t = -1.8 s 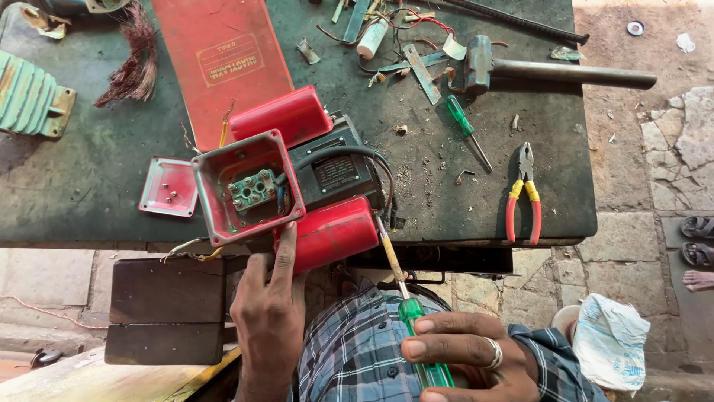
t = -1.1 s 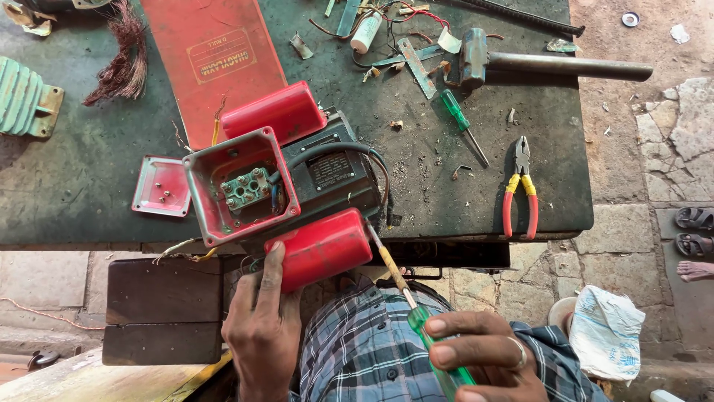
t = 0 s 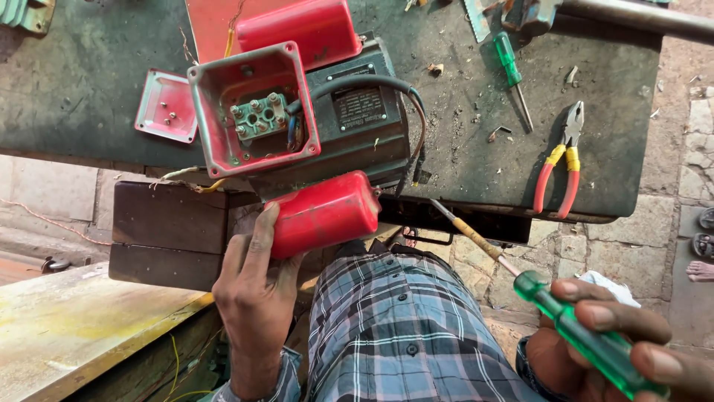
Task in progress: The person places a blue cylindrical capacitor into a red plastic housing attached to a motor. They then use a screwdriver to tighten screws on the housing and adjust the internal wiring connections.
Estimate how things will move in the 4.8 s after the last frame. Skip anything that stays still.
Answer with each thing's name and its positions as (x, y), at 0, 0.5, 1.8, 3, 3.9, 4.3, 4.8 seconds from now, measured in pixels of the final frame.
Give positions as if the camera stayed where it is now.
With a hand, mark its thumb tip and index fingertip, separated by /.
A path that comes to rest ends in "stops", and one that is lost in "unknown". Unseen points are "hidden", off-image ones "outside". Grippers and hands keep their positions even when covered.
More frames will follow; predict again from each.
red plastic capacitor housing: (321, 216) (331, 248) (471, 222) (445, 169) stops
blue cylindrical capacitor: hidden (354, 210) (354, 210) (354, 210) (293, 303) (276, 294) (261, 280)
green-handled screwdriver with yellow-wrapped shaft: (524, 281) (505, 162) (477, 134) stops
left hand: (306, 249)/(269, 206) (302, 285)/(278, 231) (373, 272)/(366, 220) (334, 240)/(335, 234) (241, 279)/(276, 288) (238, 327)/(274, 315) (248, 322)/(278, 301)
right hand: (582, 358)/(634, 346) (523, 200)/(556, 209) (516, 249)/(509, 235) (410, 230)/(419, 209) (314, 310)/(319, 250) (302, 290)/(295, 234) (244, 287)/(267, 223)

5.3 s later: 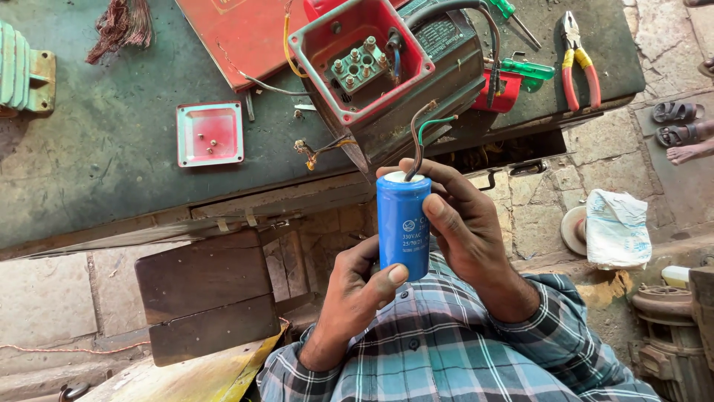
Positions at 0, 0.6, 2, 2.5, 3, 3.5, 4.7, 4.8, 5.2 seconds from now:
blue cylindrical capacitor: (404, 227) (399, 231) (395, 240) (395, 241) (396, 244) (392, 246) (387, 254) stops
left hand: (400, 267)/(410, 248) (392, 272)/(406, 252) (379, 275)/(403, 259) (379, 277)/(401, 262) (377, 279)/(403, 266) (371, 281)/(401, 265) (361, 282)/(396, 270) stops
right hand: (433, 198)/(408, 164) (433, 200)/(405, 167) (433, 211)/(408, 181) (433, 213)/(407, 181) (433, 218)/(409, 186) (428, 224)/(408, 190) (417, 233)/(401, 197) (417, 234)/(401, 199) (419, 240)/(405, 207)

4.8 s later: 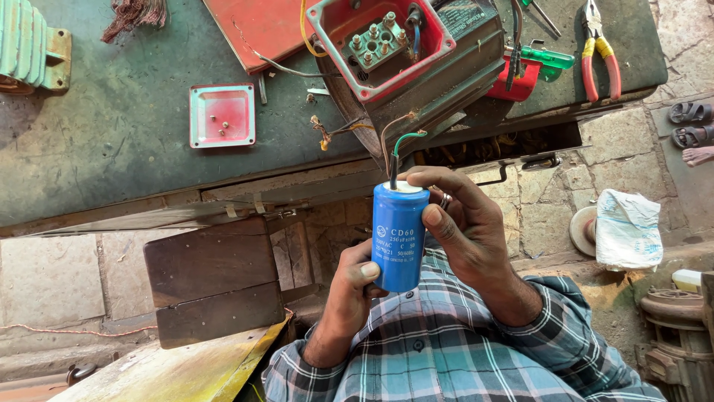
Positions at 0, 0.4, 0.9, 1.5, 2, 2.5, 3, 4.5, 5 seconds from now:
red plastic capacitor housing: (514, 78) (514, 78) (514, 78) (514, 78) (514, 78) (514, 78) (514, 78) (559, 23) (597, 68)
blue cylindrical capacitor: (398, 237) (399, 239) (407, 238) (432, 202) (487, 167) (514, 147) (580, 103) (590, 77) (663, 111)
left hand: (370, 262)/(407, 255) (367, 261)/(405, 257) (392, 269)/(413, 240) (450, 246)/(418, 214) (491, 207)/(454, 170) (528, 184)/(494, 161) (570, 159)/(530, 126) (519, 165)/(511, 164) (545, 168)/(519, 137)
right hand: (432, 214)/(416, 179) (435, 219)/(420, 187) (443, 202)/(417, 181) (454, 194)/(427, 148) (491, 172)/(478, 116) (537, 173)/(505, 87) (580, 122)/(569, 59) (565, 91)/(584, 52) (635, 134)/(643, 90)

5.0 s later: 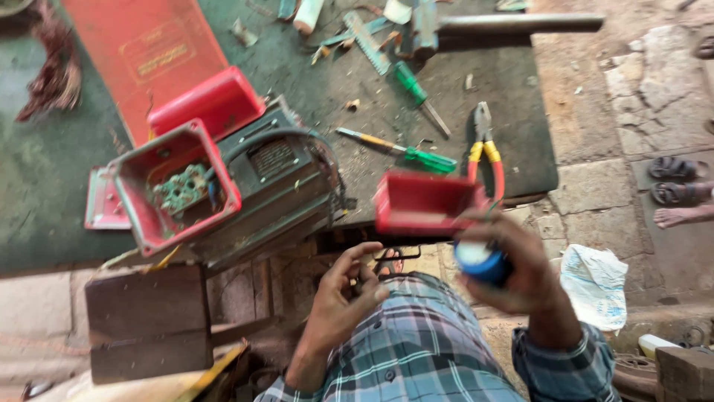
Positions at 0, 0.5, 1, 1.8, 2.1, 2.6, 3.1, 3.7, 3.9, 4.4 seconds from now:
red plastic capacitor housing: (430, 204) (324, 282) (295, 313) (258, 355) (276, 317) (294, 285) (298, 287) (290, 278) (284, 277) (292, 279)
blue cylindrical capacitor: (481, 259) (418, 347) (256, 357) (239, 374) (285, 312) (298, 275) (302, 278) (292, 266) (287, 265) (295, 268)
left hand: (385, 291)/(377, 250) (335, 319)/(337, 256) (291, 356)/(323, 290) (277, 378)/(317, 309) (300, 338)/(314, 289) (307, 308)/(309, 278) (294, 313)/(292, 277) (284, 299)/(282, 271) (284, 308)/(271, 272) (295, 307)/(272, 270)
right hand: (460, 275)/(461, 236) (402, 364)/(391, 312) (248, 382)/(244, 314) (234, 368)/(218, 326) (274, 385)/(271, 309) (327, 310)/(315, 265) (334, 306)/(319, 265) (332, 293)/(321, 248) (329, 290)/(317, 252) (333, 293)/(325, 254)

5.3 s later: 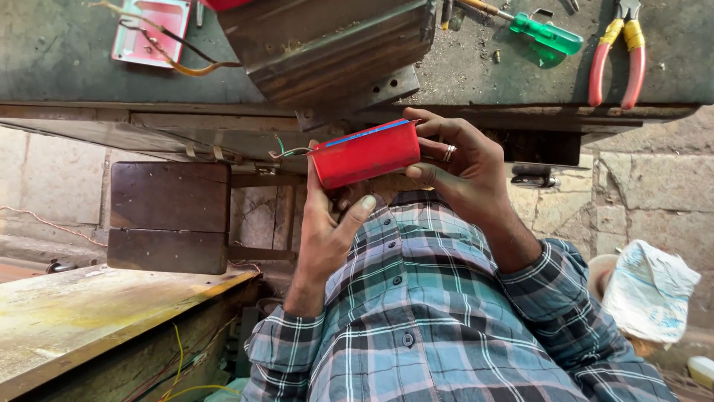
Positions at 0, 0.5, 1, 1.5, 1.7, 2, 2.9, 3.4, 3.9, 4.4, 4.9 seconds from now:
red plastic capacitor housing: (366, 155) (360, 146) (352, 121) (338, 102) (338, 104) (349, 129) (357, 134) (374, 137) (391, 148) (383, 168) (380, 206)
blue cylindrical capacitor: (366, 133) (362, 123) (359, 107) (344, 83) (343, 93) (354, 121) (361, 126) (378, 132) (397, 144) (389, 169) (385, 207)
left hand: (369, 200)/(315, 141) (358, 189)/(321, 134) (337, 167)/(317, 132) (317, 147)/(297, 113) (320, 149)/(290, 105) (332, 172)/(303, 128) (338, 170)/(314, 134) (357, 170)/(356, 154) (378, 181)/(346, 144) (367, 204)/(348, 170) (366, 243)/(349, 215)
right hand: (410, 172)/(415, 131) (407, 164)/(413, 119) (407, 142)/(419, 94) (397, 122)/(408, 71) (392, 125)/(401, 79) (399, 147)/(408, 107) (407, 149)/(414, 113) (421, 158)/(431, 128) (437, 161)/(445, 126) (428, 182)/(437, 151) (421, 222)/(432, 193)

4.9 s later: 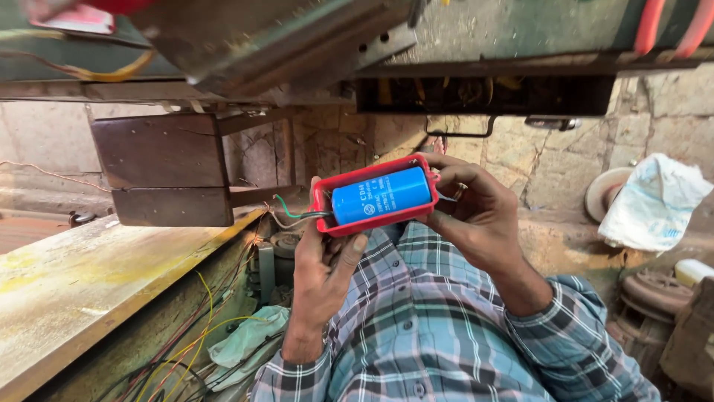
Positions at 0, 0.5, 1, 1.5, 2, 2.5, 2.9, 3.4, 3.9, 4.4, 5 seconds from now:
red plastic capacitor housing: (375, 195) (383, 217) (390, 220) (396, 211) (380, 191) (375, 174) (373, 181) (372, 209) (334, 197) (302, 104) (289, 12)
blue cylindrical capacitor: (380, 195) (388, 217) (393, 222) (400, 212) (384, 191) (379, 174) (377, 180) (378, 205) (336, 172) (286, 60) hidden
left hand: (363, 237)/(343, 201) (367, 250)/(359, 229) (374, 255)/(364, 232) (379, 248)/(366, 219) (362, 230)/(354, 208) (356, 213)/(351, 197) (354, 220)/(348, 207) (351, 249)/(344, 219) (303, 244)/(255, 189) (268, 166)/(202, 106) (242, 107)/(209, 71)
right hand: (420, 211)/(432, 183) (424, 236)/(434, 211) (433, 241)/(441, 215) (443, 233)/(449, 204) (428, 209)/(434, 181) (421, 194)/(428, 161) (419, 203)/(427, 173) (422, 240)/(432, 199) (405, 229)/(418, 171) (398, 127)/(405, 44) (407, 18)/outside

